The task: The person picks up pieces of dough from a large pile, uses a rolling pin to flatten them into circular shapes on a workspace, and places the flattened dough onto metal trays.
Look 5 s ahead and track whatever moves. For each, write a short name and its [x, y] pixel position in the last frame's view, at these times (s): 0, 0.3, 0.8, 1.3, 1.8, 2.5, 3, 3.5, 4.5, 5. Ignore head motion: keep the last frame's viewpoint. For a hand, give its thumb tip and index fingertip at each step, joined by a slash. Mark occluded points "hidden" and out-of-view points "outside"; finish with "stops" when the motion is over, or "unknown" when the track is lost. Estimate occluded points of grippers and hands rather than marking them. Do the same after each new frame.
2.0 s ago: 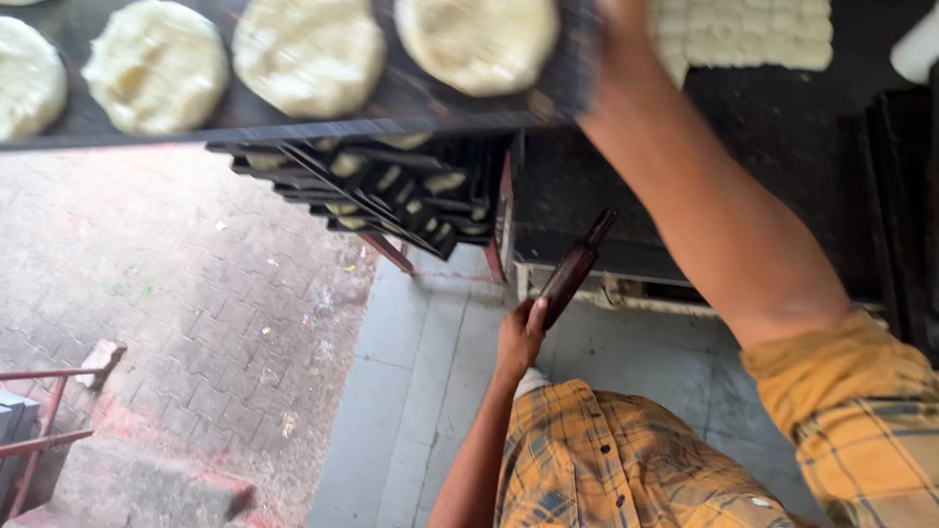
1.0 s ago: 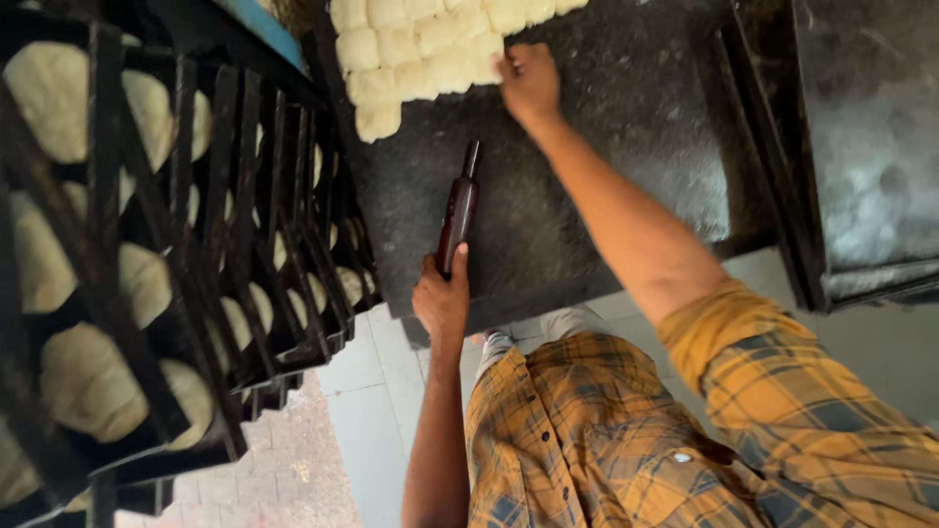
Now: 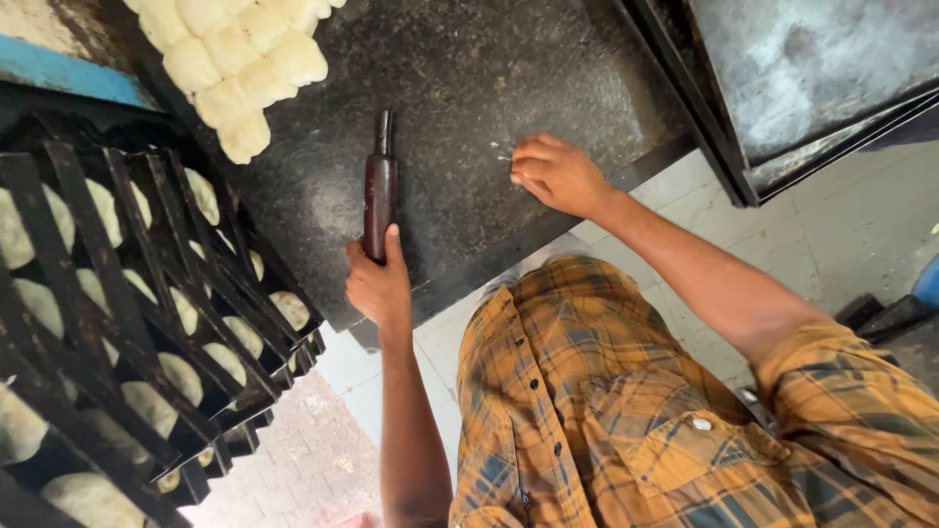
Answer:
dark wooden rolling pin: [380, 205] [379, 213] [398, 185] [495, 150] [514, 215] [477, 226] [483, 202] [442, 219] [434, 206] [430, 208]
pale dough piece: [518, 176] [522, 173] [535, 144] [523, 159] [522, 149] [807, 133] [811, 84] [798, 120] stops
pale dough piece: hidden hidden hidden hidden hidden hidden hidden hidden [565, 160] [531, 166]
left hand: [396, 225]/[369, 245] [391, 230]/[363, 252] [385, 212]/[376, 227] [448, 109]/[436, 127] [477, 219]/[462, 222] [437, 226]/[432, 232] [444, 201]/[437, 212] [393, 233]/[395, 245] [390, 222]/[391, 232] [387, 224]/[388, 236]
right hand: [510, 184]/[510, 174] [532, 176]/[514, 155] [514, 225]/[512, 147] [547, 99]/[567, 117] [532, 146]/[546, 127] [825, 152]/[830, 126] [843, 62]/[836, 50] [453, 35]/[448, 23] [555, 174]/[554, 160] [546, 174]/[516, 152]

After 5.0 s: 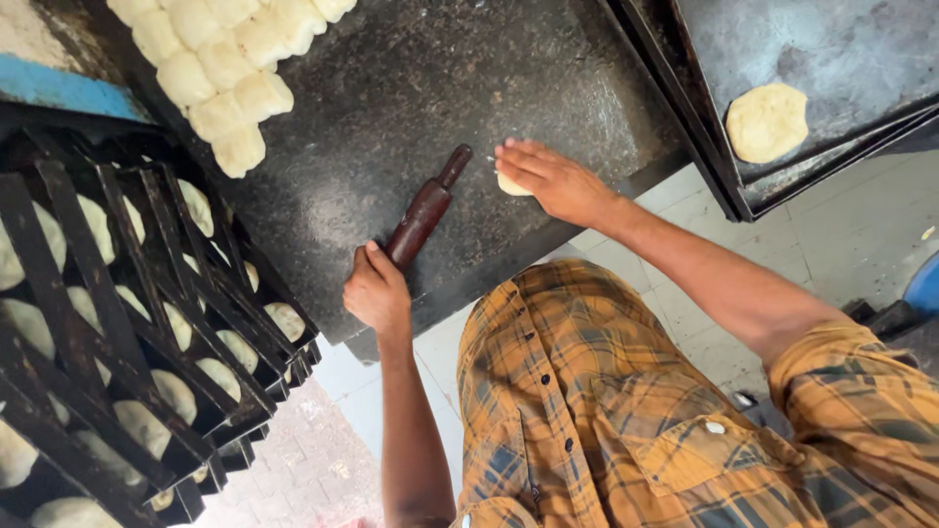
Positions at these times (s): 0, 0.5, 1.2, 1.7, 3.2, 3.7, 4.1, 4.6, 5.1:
dark wooden rolling pin: [417, 224] [467, 208] [527, 225] [499, 232] [434, 216] [438, 207] [437, 216] [440, 201] [504, 154]
pale dough piece: [515, 179] [521, 176] [517, 168] [556, 165] [760, 38] stops
pale dough piece: [264, 97] [264, 97] [264, 97] [264, 97] hidden [557, 145] [566, 169] [546, 157] [533, 173]
left hand: [373, 242]/[376, 253] [422, 218]/[417, 229] [487, 224]/[475, 226] [449, 228]/[442, 240] [387, 233]/[394, 241] [389, 229]/[393, 238] [387, 233]/[392, 243] [393, 215]/[394, 226] [460, 113]/[449, 134]
right hand: [531, 185]/[499, 165] [543, 194]/[549, 154] [532, 163]/[543, 151] [572, 158]/[577, 116] unknown

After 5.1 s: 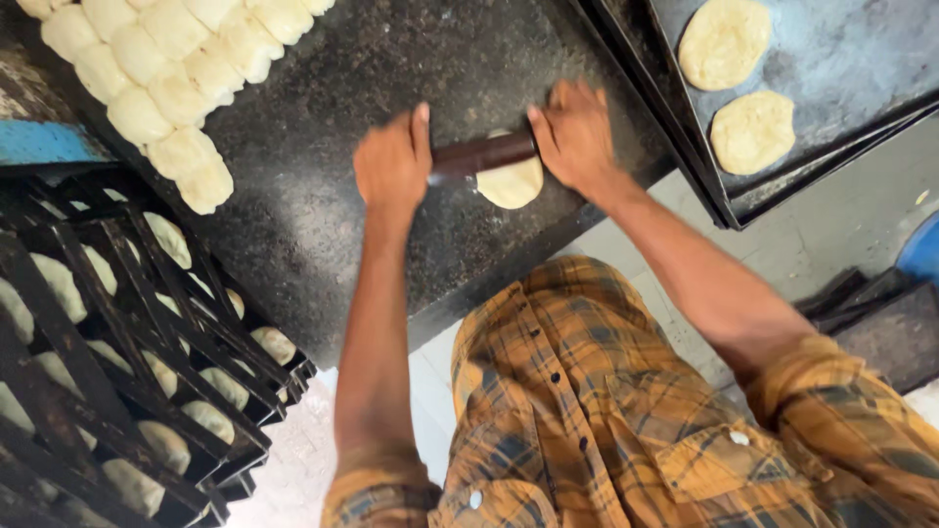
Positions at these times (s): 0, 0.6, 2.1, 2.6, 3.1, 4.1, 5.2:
dark wooden rolling pin: [478, 154] [516, 230] [437, 232] [404, 259] [416, 228] [395, 234] [524, 188]
pale dough piece: [509, 172] [511, 150] outside stops
pale dough piece: [204, 185] [204, 185] [204, 185] [200, 171] [517, 152] [515, 149] outside
left hand: [428, 114]/[419, 135] [470, 226]/[461, 231] [389, 244]/[391, 259] [368, 257]/[376, 266] [367, 247]/[371, 253] [347, 251]/[350, 258] [482, 192]/[471, 197]
right hand: [532, 118]/[545, 132] [520, 144]/[530, 136] outside [243, 152]/[251, 134] [528, 149]/[535, 115] [530, 184]/[508, 140] [548, 146]/[561, 144]

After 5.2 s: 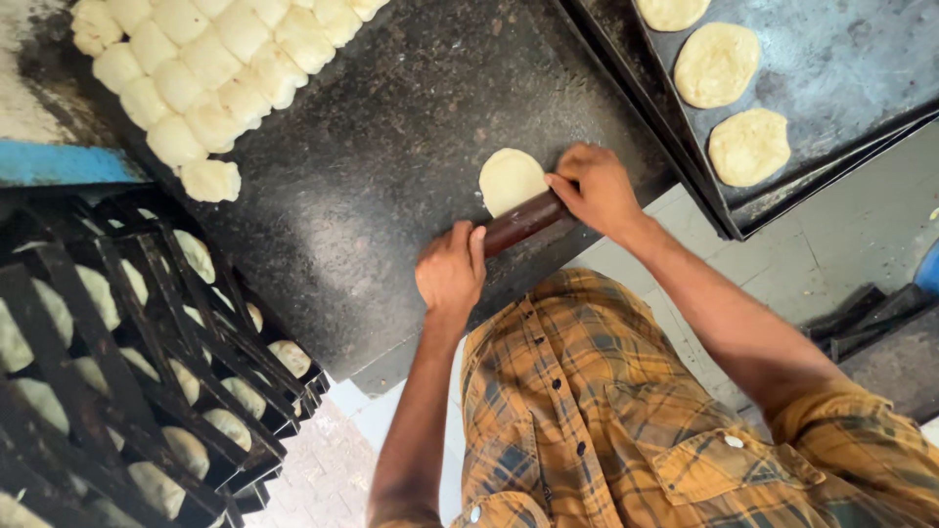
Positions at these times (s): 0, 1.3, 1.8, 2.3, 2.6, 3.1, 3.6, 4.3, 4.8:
dark wooden rolling pin: [519, 223] [453, 248] [418, 266] [432, 264] [424, 252] [423, 247] [423, 235] [503, 205] [510, 251]
pale dough piece: hidden hidden hidden outside [567, 151] [574, 178] [530, 185] [513, 194] [515, 174]
left hand: [478, 227]/[468, 231] [403, 259]/[406, 274] [372, 286]/[378, 293] [384, 282]/[389, 291] [373, 268]/[376, 276] [376, 266]/[381, 275] [378, 253]/[384, 267] [448, 166]/[442, 182] [467, 246]/[459, 257]
right hand: [542, 182]/[555, 180] outside unknown

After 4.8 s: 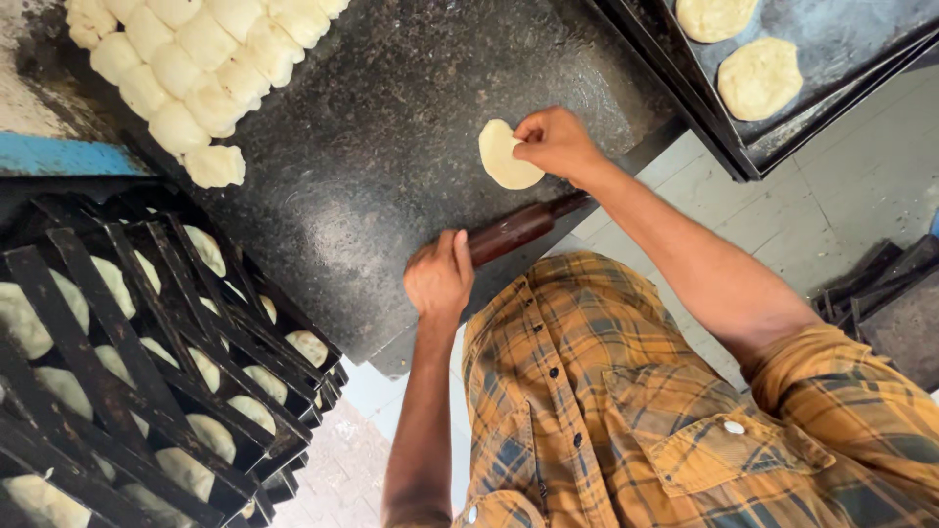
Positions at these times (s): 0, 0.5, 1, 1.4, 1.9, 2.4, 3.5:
dark wooden rolling pin: [506, 235] [494, 240] [487, 222] [462, 243] [392, 269] [425, 229] [409, 212]
pale dough piece: [509, 154] [696, 122] outside [851, 68] stops
pale dough piece: [214, 166] [214, 166] [214, 166] [214, 166] [171, 157] [496, 168] [520, 166]
left hand: [461, 232]/[454, 243] [448, 236]/[443, 245] [438, 224]/[439, 235] [412, 252]/[412, 264] [408, 271]/[369, 264] [397, 247]/[383, 257] [378, 230]/[377, 247]
right hand: [518, 152]/[518, 147] [696, 136]/[732, 67] outside outside [212, 151]/[223, 127] [524, 159]/[521, 126] [510, 240]/[505, 163]

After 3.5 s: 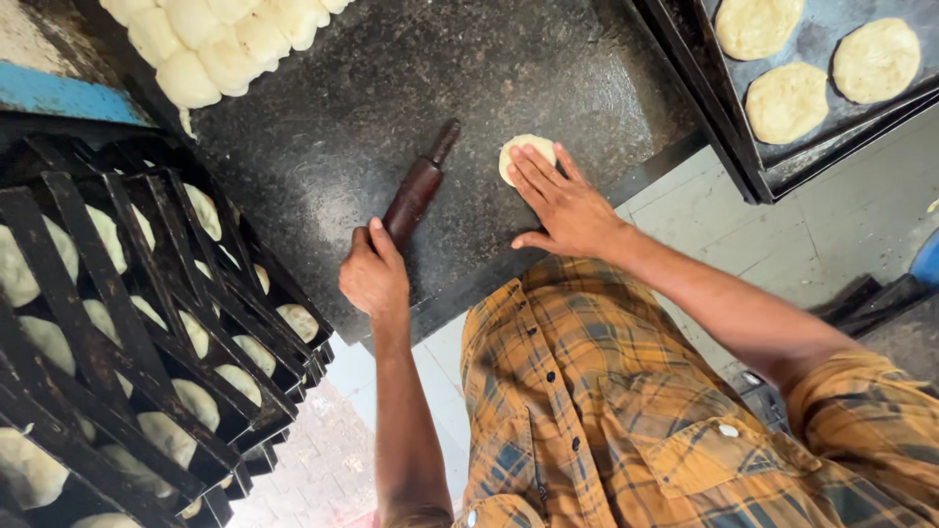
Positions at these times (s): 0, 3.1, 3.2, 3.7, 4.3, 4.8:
dark wooden rolling pin: [411, 202] [439, 220] [445, 220] [443, 214] [429, 216] [465, 199]
pale dough piece: [527, 160] outside stops
pale dough piece: hidden hidden hidden [570, 154] [534, 163] [517, 163]
left hand: [377, 218]/[375, 236] [392, 236]/[396, 251] [396, 235]/[400, 250] [398, 229]/[400, 238] [386, 233]/[390, 242] [419, 204]/[418, 218]

